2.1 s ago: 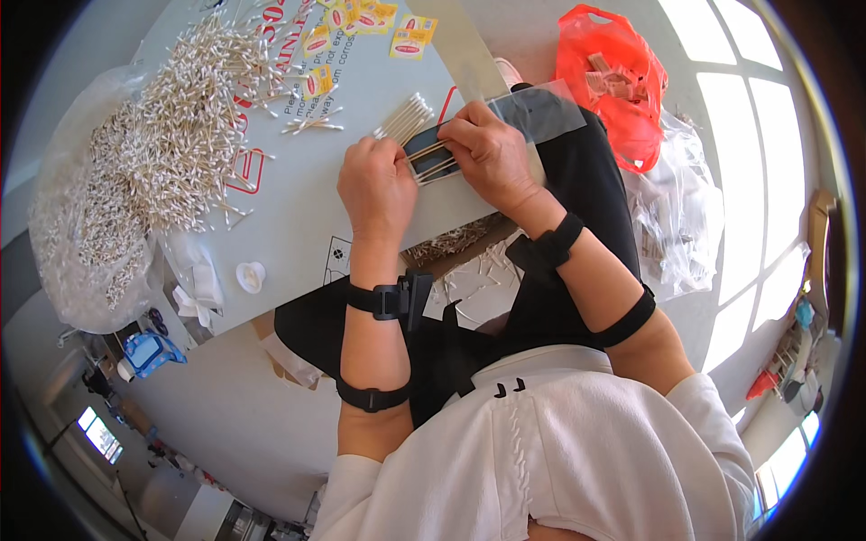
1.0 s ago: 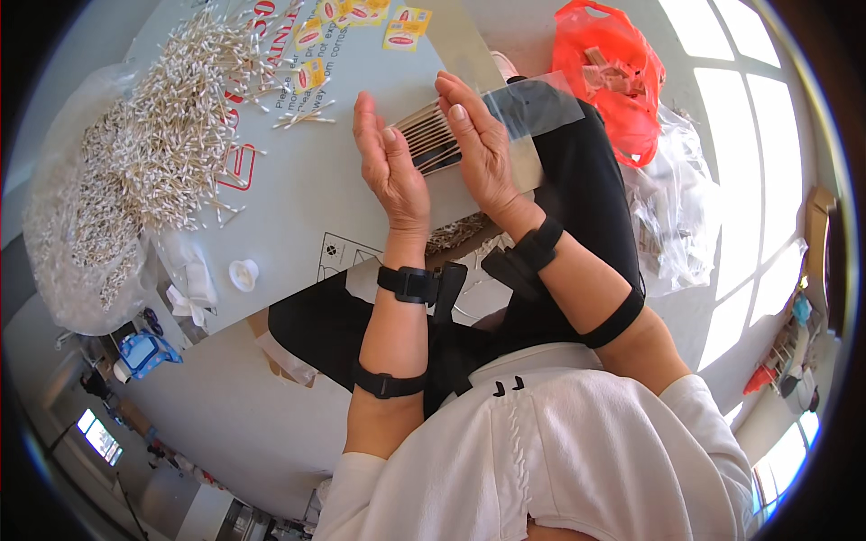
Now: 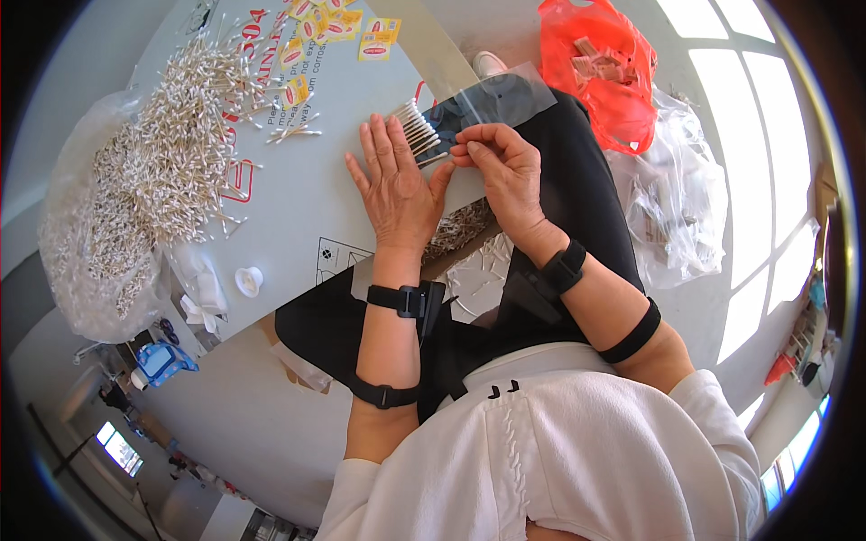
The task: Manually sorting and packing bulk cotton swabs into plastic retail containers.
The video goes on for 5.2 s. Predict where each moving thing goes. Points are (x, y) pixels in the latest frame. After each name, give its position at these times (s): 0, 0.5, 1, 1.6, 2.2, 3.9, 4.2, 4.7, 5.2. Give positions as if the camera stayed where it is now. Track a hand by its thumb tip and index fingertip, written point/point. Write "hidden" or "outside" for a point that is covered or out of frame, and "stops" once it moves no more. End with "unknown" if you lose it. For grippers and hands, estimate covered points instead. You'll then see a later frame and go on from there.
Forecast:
bunch of cotton swabs: (417, 133) (407, 141) (407, 140) (407, 141) (399, 151) (407, 142) (412, 138) stops
left hand: (452, 163)/(388, 119) (369, 144)/(333, 124) (337, 144)/(332, 116) (401, 172)/(361, 136) (379, 152)/(378, 147) (439, 262)/(431, 258) (422, 173)/(386, 121) unknown
right hand: (470, 142)/(462, 136) (443, 96)/(432, 78) (427, 93)/(419, 75) (454, 110)/(451, 104) (404, 190)/(396, 129) (456, 139)/(448, 106) (459, 148)/(452, 134) (451, 149)/(450, 140) (449, 138)/(441, 131)

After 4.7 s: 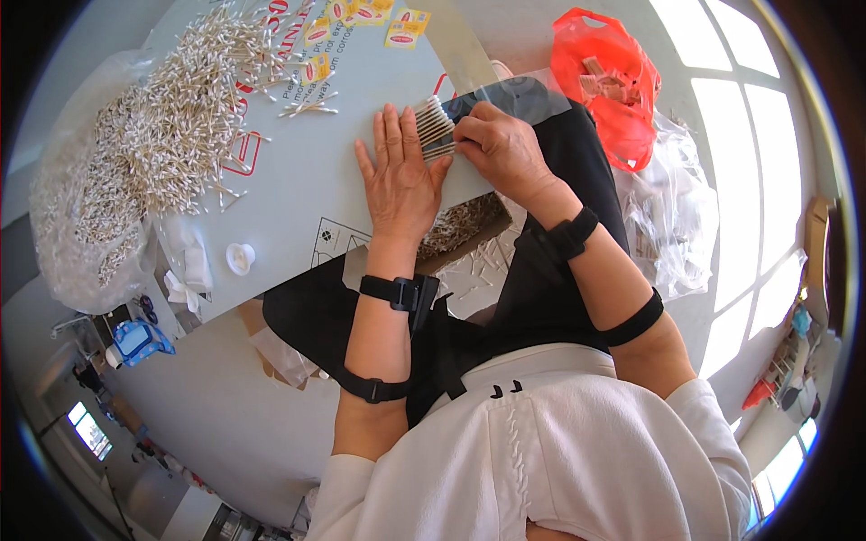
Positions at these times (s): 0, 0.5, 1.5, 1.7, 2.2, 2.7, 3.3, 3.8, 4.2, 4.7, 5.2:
bunch of cotton swabs: (430, 128) (430, 129) (432, 132) (433, 130) (434, 132) (434, 132) (443, 124) (459, 113) (464, 108) (469, 118) (475, 119)
dark flat packing plate: (476, 107) (476, 107) (476, 107) (476, 107) (476, 107) (476, 107) (461, 115) (472, 113) (471, 118) (477, 121) (478, 115)
clear plastic sleeve: (526, 99) (526, 99) (526, 99) (526, 99) (526, 99) (526, 99) (519, 95) (496, 107) (491, 104) (519, 99) (530, 94)
right hand: (463, 143)/(462, 135) (462, 133)/(455, 124) (453, 127)/(449, 121) (450, 117)/(444, 111) (449, 110)/(438, 97) (461, 143)/(442, 114) (490, 117)/(498, 115) (496, 114)/(504, 107) (489, 107)/(500, 107) (486, 112)/(495, 113) (483, 114)/(495, 117)

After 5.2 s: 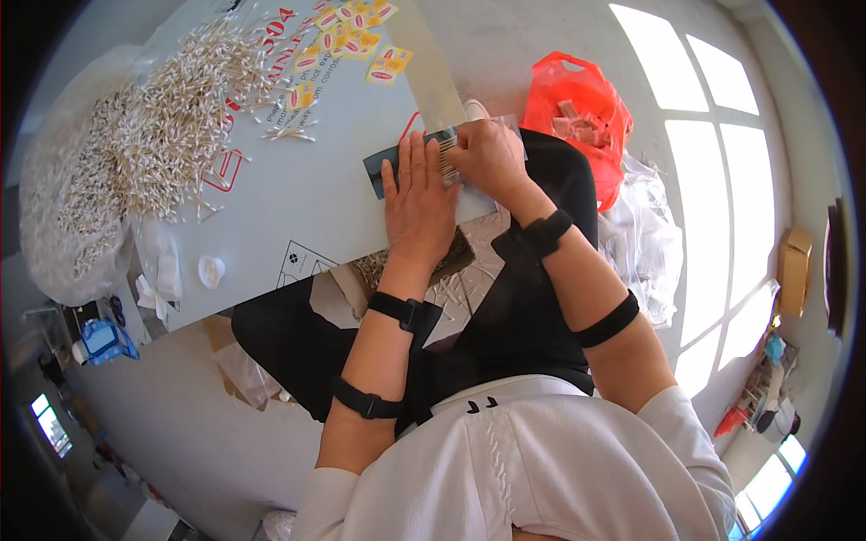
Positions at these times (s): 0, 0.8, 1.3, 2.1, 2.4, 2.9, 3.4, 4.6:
bunch of cotton swabs: (444, 157) (456, 148) (459, 148) (461, 150) (460, 153) (455, 161) (455, 154) (458, 153)
dark flat packing plate: (441, 154) (457, 151) (459, 145) (465, 144) (473, 136) (453, 145) (470, 141) (478, 142)
clear plastic sleeve: (495, 135) (492, 143) (478, 142) (481, 143) (482, 144) (474, 148) (478, 145) (482, 142)
yellow paper label: (383, 73) (383, 73) (383, 73) (383, 73) (383, 73) (377, 77) (422, 159) (456, 150)
left hand: (455, 184)/(431, 139) (422, 147)/(393, 115) (430, 137)/(407, 109) (472, 189)/(434, 137) (432, 165)/(402, 125) (376, 88)/(354, 80) (404, 148)/(404, 163) (431, 138)/(427, 129)
right hand: (453, 152)/(463, 155) (518, 106)/(522, 111) (482, 120)/(475, 130) (477, 144)/(479, 152) (492, 138)/(488, 153) (495, 135)/(487, 148) (476, 140)/(480, 151) (473, 138)/(478, 150)

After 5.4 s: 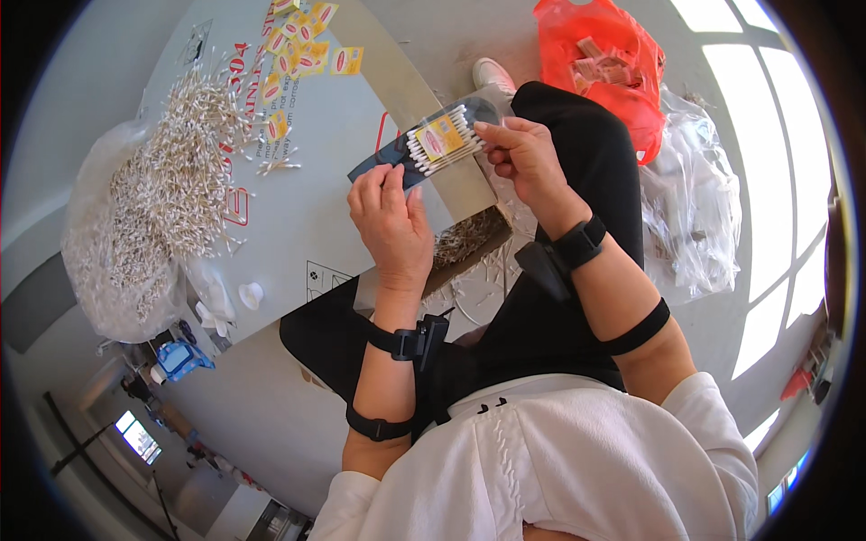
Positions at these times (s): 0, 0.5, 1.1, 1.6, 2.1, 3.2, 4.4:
dark flat packing plate: (424, 147) (422, 152) (426, 145) (422, 148) (414, 152) (369, 176) (369, 176)
clear plastic sleeve: (459, 133) (456, 132) (461, 126) (449, 130) (449, 132) (386, 150) (386, 150)
left hand: (418, 190)/(398, 166) (455, 204)/(417, 168) (458, 179)/(391, 148) unknown
right hand: (475, 124)/(487, 136) (476, 130)/(496, 143) (477, 103)/(476, 127) (464, 97)/(462, 122) (499, 86)/(503, 97) (370, 191)/(362, 180) (366, 195)/(361, 190)

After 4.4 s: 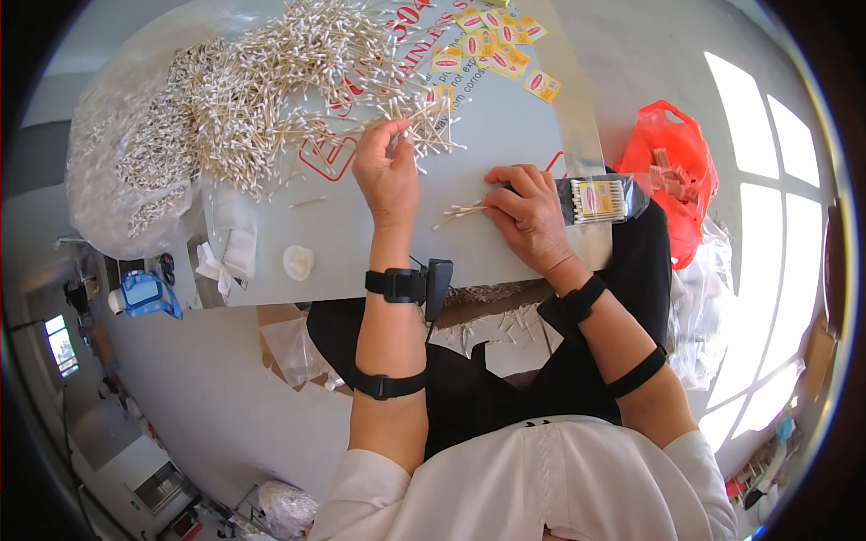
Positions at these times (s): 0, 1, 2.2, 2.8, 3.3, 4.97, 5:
bunch of cotton swabs: (465, 210) (469, 209) (495, 195) (505, 197) (513, 209) (499, 203) (499, 203)
left hand: (402, 144)/(403, 126) (451, 185)/(441, 173) (495, 217)/(470, 170) (496, 213)/(479, 167) (492, 223)/(495, 179) (509, 237)/(464, 187) (509, 233)/(459, 185)
right hand: (494, 211)/(496, 206) (495, 213)/(499, 210) (515, 185)/(519, 173) (525, 153)/(531, 144) (508, 148)/(512, 138) (519, 198)/(519, 167) (523, 192)/(524, 160)

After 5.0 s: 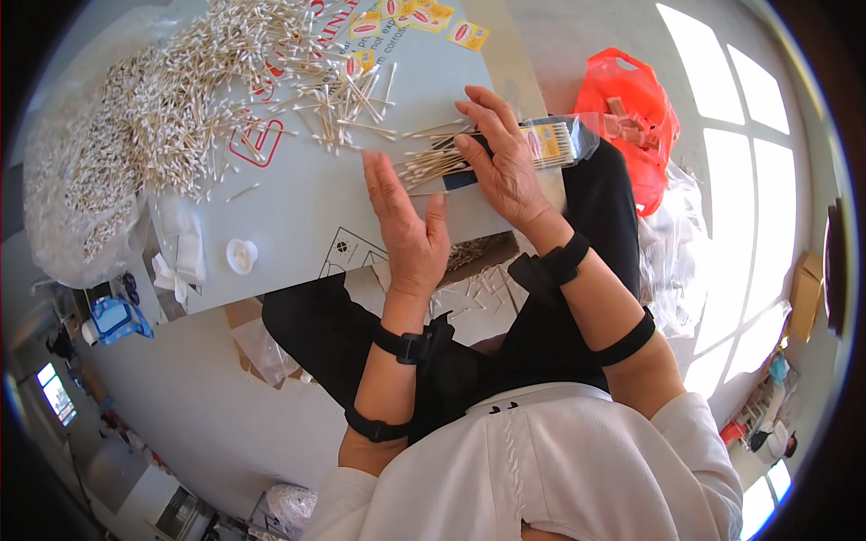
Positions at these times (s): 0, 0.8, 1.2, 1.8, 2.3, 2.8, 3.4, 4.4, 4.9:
bunch of cotton swabs: (432, 162) (434, 162) (455, 159) (447, 160) (447, 158) (450, 160) (447, 157) (453, 162) (449, 164)
left hand: (447, 192)/(386, 150) (414, 207)/(422, 196) (471, 186)/(439, 129) (412, 152)/(391, 120) (396, 136)/(389, 103) (418, 109)/(411, 88) (396, 124)/(398, 96) (433, 159)/(430, 151) (417, 135)/(420, 120)
right hand: (456, 147)/(453, 113) (462, 150)/(440, 108) (468, 136)/(464, 96) (482, 128)/(473, 98) (478, 111)/(465, 86) (480, 120)/(466, 96) (472, 117)/(460, 93) (464, 150)/(466, 144) (454, 118)/(453, 110)

